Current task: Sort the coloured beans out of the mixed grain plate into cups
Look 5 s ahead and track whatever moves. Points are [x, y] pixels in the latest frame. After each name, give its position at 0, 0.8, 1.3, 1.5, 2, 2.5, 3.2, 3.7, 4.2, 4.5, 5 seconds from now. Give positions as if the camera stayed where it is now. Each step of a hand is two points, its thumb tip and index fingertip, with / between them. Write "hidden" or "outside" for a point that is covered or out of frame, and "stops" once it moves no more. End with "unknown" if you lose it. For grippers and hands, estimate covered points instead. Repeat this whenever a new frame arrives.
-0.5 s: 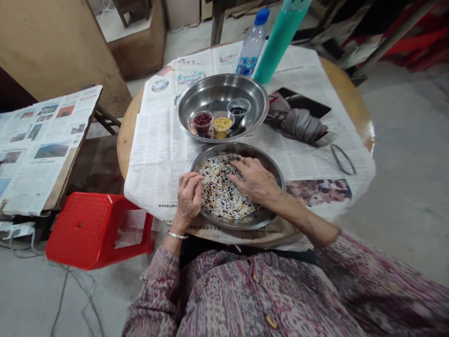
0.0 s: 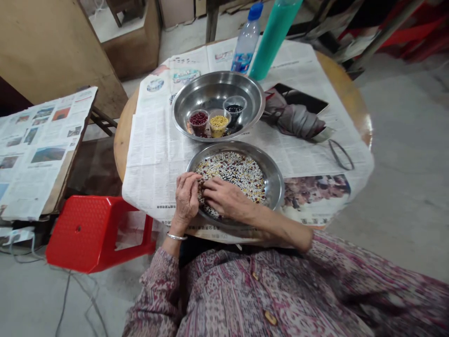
right hand: [206, 197]/[203, 199] [214, 187]/[205, 188] [213, 196]/[211, 198] [233, 172]/[224, 167] [210, 178]/[203, 164] [206, 210]/[194, 209] [213, 183]/[210, 174] [218, 206]/[213, 209] [205, 188]/[200, 184] [214, 179]/[212, 178] [223, 202]/[213, 198]

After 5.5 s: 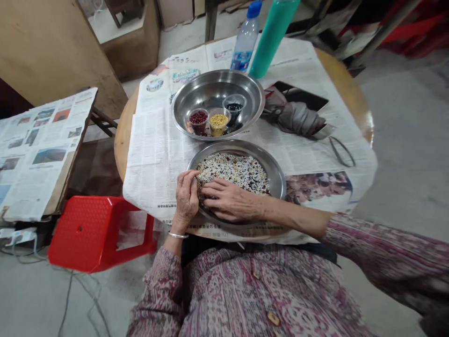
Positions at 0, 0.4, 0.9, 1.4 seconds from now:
right hand: [211, 208]/[208, 206] [211, 172]/[208, 171] [230, 183]/[223, 183] [246, 206]/[243, 215]

